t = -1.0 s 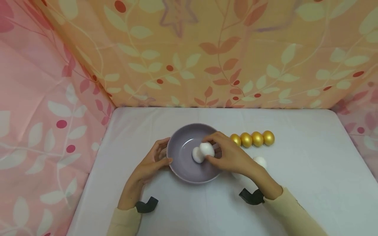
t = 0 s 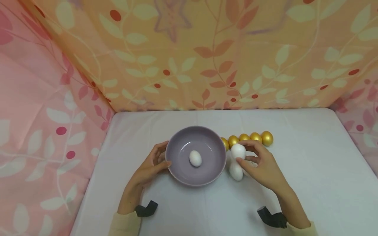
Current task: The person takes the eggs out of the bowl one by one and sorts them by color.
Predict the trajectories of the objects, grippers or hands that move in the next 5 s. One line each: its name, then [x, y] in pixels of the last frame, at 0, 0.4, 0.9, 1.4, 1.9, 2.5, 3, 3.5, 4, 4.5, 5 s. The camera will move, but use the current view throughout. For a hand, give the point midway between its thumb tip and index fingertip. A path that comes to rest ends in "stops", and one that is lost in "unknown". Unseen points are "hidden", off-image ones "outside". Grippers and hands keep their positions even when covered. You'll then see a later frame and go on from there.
white egg: [238, 153] [257, 154] [272, 160] [273, 164] [270, 165] stops
white egg: [196, 159] [196, 159] [196, 159] [196, 159] [196, 159] [196, 159] [196, 159] [196, 159] [196, 159] [196, 159] [184, 155]
right hand: [237, 153] [257, 155] [272, 158] [271, 163] [269, 163] [268, 160] [259, 153] [231, 146] [202, 148] [190, 156] [188, 158]

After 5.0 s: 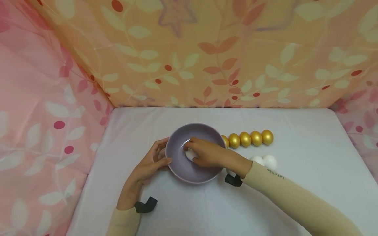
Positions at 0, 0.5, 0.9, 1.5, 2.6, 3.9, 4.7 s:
white egg: [191, 154] [188, 154] [191, 151] [206, 147] [254, 145] [287, 157] [285, 163]
right hand: [188, 156] [186, 155] [187, 154] [197, 148] [249, 144] [283, 156] [280, 159]

